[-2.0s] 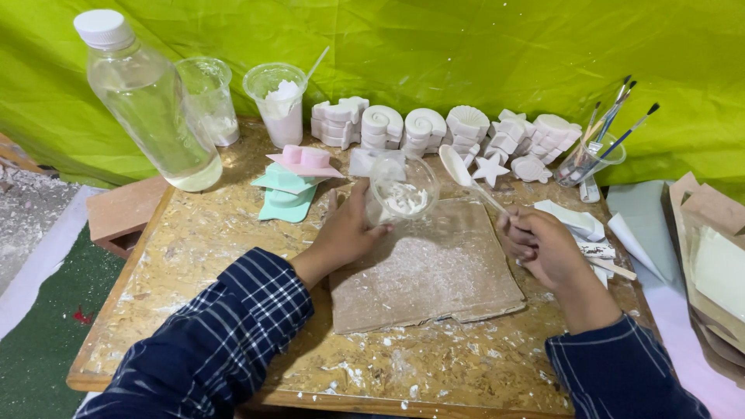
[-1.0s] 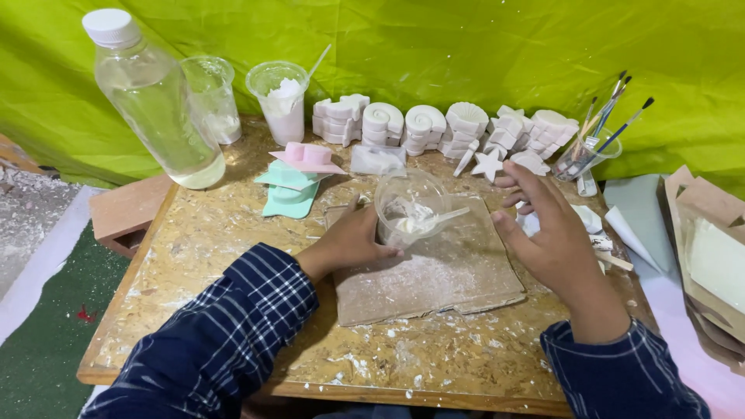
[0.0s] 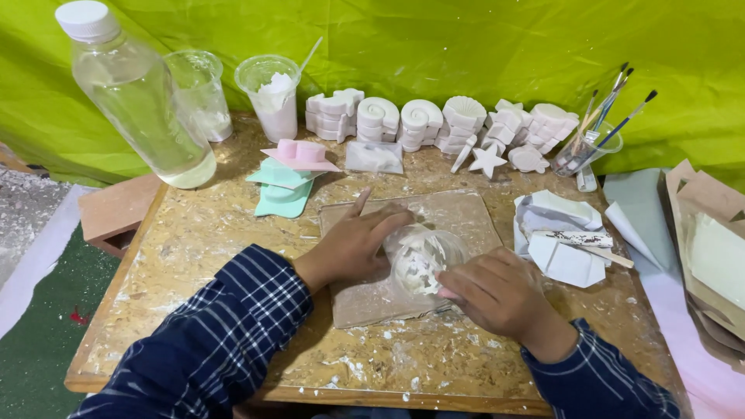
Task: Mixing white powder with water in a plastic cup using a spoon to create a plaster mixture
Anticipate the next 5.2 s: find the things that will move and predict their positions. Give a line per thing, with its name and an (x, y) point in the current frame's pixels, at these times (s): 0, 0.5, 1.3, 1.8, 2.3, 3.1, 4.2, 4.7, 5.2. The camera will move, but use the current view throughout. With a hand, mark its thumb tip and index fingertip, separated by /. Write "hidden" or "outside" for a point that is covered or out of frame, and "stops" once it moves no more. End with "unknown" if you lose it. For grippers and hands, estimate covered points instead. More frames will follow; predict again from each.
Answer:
clear plastic mixing cup: (423, 260) (422, 254) (425, 262) (426, 263) (427, 263) (423, 257) (415, 226) stops
white plastic spoon: (433, 272) (425, 268) (433, 269) (442, 256) (437, 262) (433, 261) (459, 206) (459, 205) (469, 208)
left hand: (394, 261)/(414, 217) (398, 262)/(413, 215) (391, 262)/(414, 218) (393, 262)/(412, 218) (392, 261)/(411, 219) (397, 263)/(414, 216) (365, 189)/(375, 167) (402, 198)/(402, 192) (398, 209)/(394, 206)
right hand: (442, 290)/(442, 280) (439, 293)/(435, 278) (451, 287)/(448, 275) (482, 280)/(469, 268) (482, 281)/(467, 271) (454, 273)/(449, 266) (537, 196)/(515, 201) (535, 193)/(513, 198) (554, 234)/(531, 229)

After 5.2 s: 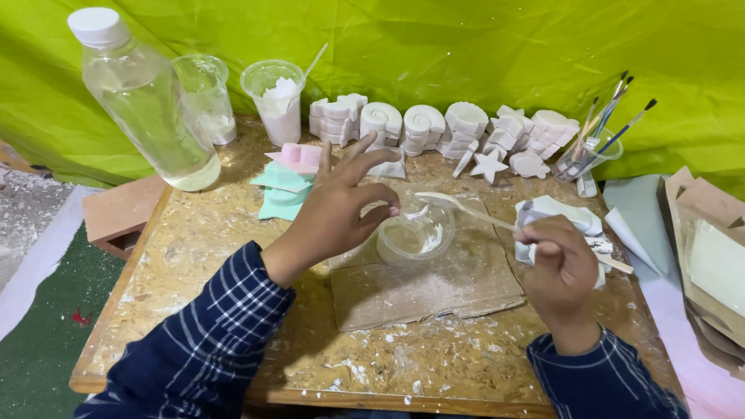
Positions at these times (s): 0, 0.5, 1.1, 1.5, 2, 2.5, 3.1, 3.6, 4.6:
clear plastic mixing cup: (414, 230) (414, 230) (414, 230) (414, 230) (414, 230) (414, 230) (435, 266) (429, 270) (429, 267)
white plastic spoon: (468, 211) (464, 240) (454, 250) (459, 230) (468, 217) (457, 220) (450, 265) (435, 269) (437, 268)
left hand: (398, 212)/(394, 209) (398, 209)/(394, 206) (405, 208)/(395, 205) (412, 213)/(399, 209) (415, 220)/(405, 212) (415, 281)/(421, 179) (423, 301)/(444, 240) (417, 298)/(433, 240) (416, 298)/(433, 230)
right hand: (551, 237)/(529, 232) (522, 302)/(511, 276) (503, 305)/(495, 281) (514, 285)/(501, 267) (549, 255)/(529, 241) (520, 255)/(503, 244) (461, 292)/(455, 282) (453, 293)/(436, 276) (450, 290)/(451, 274)

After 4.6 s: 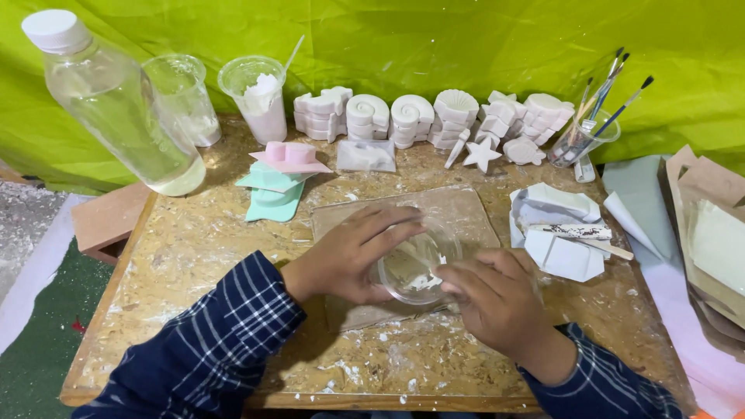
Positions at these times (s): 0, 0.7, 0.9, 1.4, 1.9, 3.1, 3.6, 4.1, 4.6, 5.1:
clear plastic mixing cup: (418, 265) (419, 269) (421, 268) (420, 266) (421, 263) (422, 233) stops
clear plastic water bottle: (123, 113) (123, 113) (123, 113) (123, 113) (123, 113) (123, 113) (122, 139) (267, 249) (414, 341) (420, 335)
white bottle cap: (55, 30) (55, 30) (55, 30) (55, 30) (55, 30) (55, 30) (32, 54) (216, 177) (468, 368) (460, 370)
left hand: (406, 298)/(421, 228) (410, 298)/(425, 232) (409, 297)/(424, 232) (408, 298)/(423, 228) (407, 294)/(421, 224) (191, 121)/(50, 126) (171, 147)/(88, 145) (318, 293)/(235, 210) (432, 387)/(395, 303) (425, 389)/(400, 286)
right hand: (442, 288)/(442, 271) (437, 302)/(426, 280) (448, 290)/(440, 280) (452, 290)/(434, 285) (448, 295)/(429, 279) (588, 239)/(600, 202) (549, 225)/(545, 205) (524, 312)/(511, 267) (419, 350)/(463, 311) (450, 390)/(413, 326)

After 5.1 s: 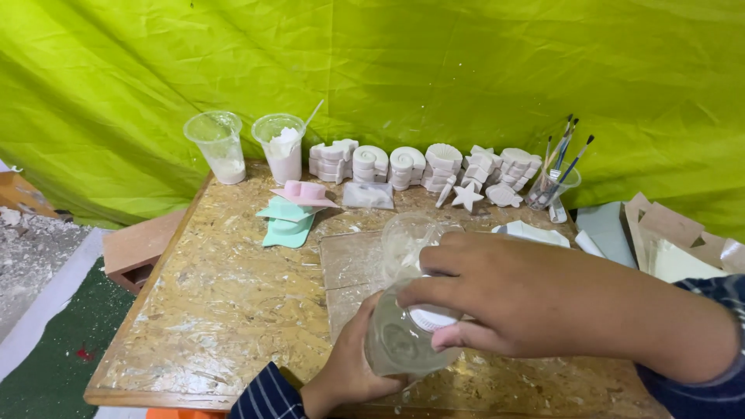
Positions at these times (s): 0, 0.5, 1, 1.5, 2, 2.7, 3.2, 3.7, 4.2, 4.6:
clear plastic mixing cup: (411, 243) (411, 243) (411, 243) (411, 243) (411, 243) (422, 268) (422, 271) (413, 264) (423, 301) (422, 291)
clear plastic water bottle: (411, 328) (416, 327) (411, 329) (434, 334) (523, 316) (525, 265) (512, 265) (501, 249) (523, 270) (528, 279)
white bottle cap: (434, 312) (482, 263) (463, 288) stops
left hand: (415, 377)/(396, 291) (417, 379)/(398, 289) (412, 374)/(398, 289) (428, 395)/(408, 295) (426, 299)/(371, 221) (432, 308)/(402, 231) (431, 317)/(404, 235) (425, 308)/(396, 229) (423, 348)/(413, 270) (419, 336)/(410, 253)
right hand: (431, 345)/(404, 304) (490, 300)/(469, 284) (458, 284)/(469, 258) (409, 388)/(423, 327) (505, 346)/(561, 265) (532, 314)/(537, 239) (518, 311)/(514, 244) (503, 296)/(517, 222) (506, 294)/(571, 235) (522, 322)/(565, 256)

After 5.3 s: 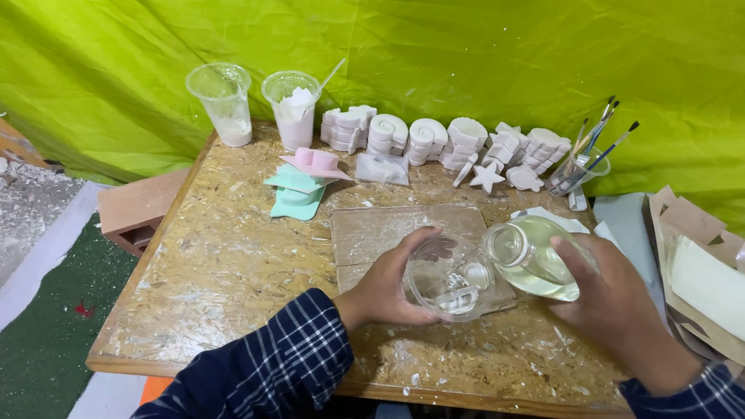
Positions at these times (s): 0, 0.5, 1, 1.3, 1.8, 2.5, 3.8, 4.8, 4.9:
clear plastic mixing cup: (447, 276) (419, 230) (401, 220) (405, 226) (401, 223) (410, 226) (428, 241) (431, 256) (431, 256)
clear plastic water bottle: (538, 257) (513, 213) (490, 196) (498, 197) (499, 197) (499, 197) (499, 197) (507, 200) (508, 200)
white bottle cap: (476, 275) (476, 275) (476, 275) (476, 275) (480, 274) (585, 127) (541, 146) stops
left hand: (439, 323)/(438, 231) (433, 265)/(393, 196) (424, 248)/(377, 203) (430, 255)/(383, 208) (425, 253)/(380, 200) (429, 262)/(391, 201) (431, 277)/(402, 197) (524, 222)/(520, 146) (522, 221)/(519, 147)
right hand: (532, 303)/(553, 242) (487, 223)/(567, 169) (464, 207)/(540, 163) (471, 224)/(556, 168) (463, 283)/(483, 263) (575, 132)/(599, 128) (545, 148)/(527, 128) (531, 164)/(531, 130) (527, 165)/(530, 130)

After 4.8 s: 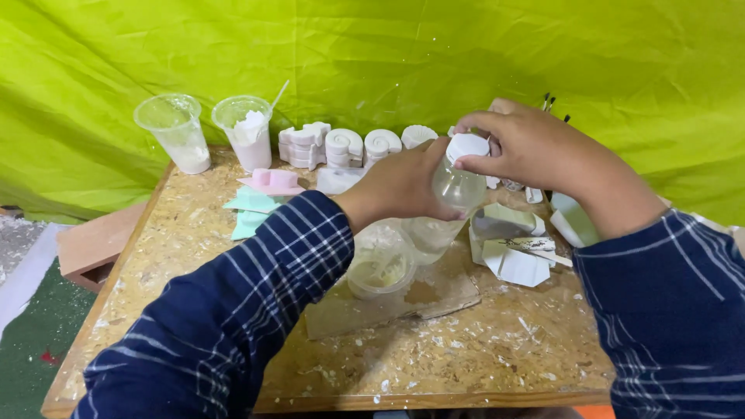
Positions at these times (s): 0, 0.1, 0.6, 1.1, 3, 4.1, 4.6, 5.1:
clear plastic water bottle: (448, 200) (448, 200) (444, 204) (445, 204) (189, 124) (155, 156) stops
white bottle cap: (468, 149) (467, 148) (449, 144) (452, 137) (128, 45) (101, 87) (111, 91) (111, 91)
left hand: (464, 219)/(456, 149) (462, 219)/(454, 149) (458, 220)/(448, 157) (458, 219)/(448, 153) (184, 35)/(145, 24) (148, 86)/(92, 72) (392, 308)/(359, 222) (400, 298)/(372, 255)
right hand: (462, 165)/(461, 133) (460, 166)/(461, 133) (442, 140)/(455, 142) (446, 136)/(460, 134) (499, 209)/(525, 186) (480, 212)/(486, 195) (464, 230)/(459, 205) (402, 280)/(397, 267)

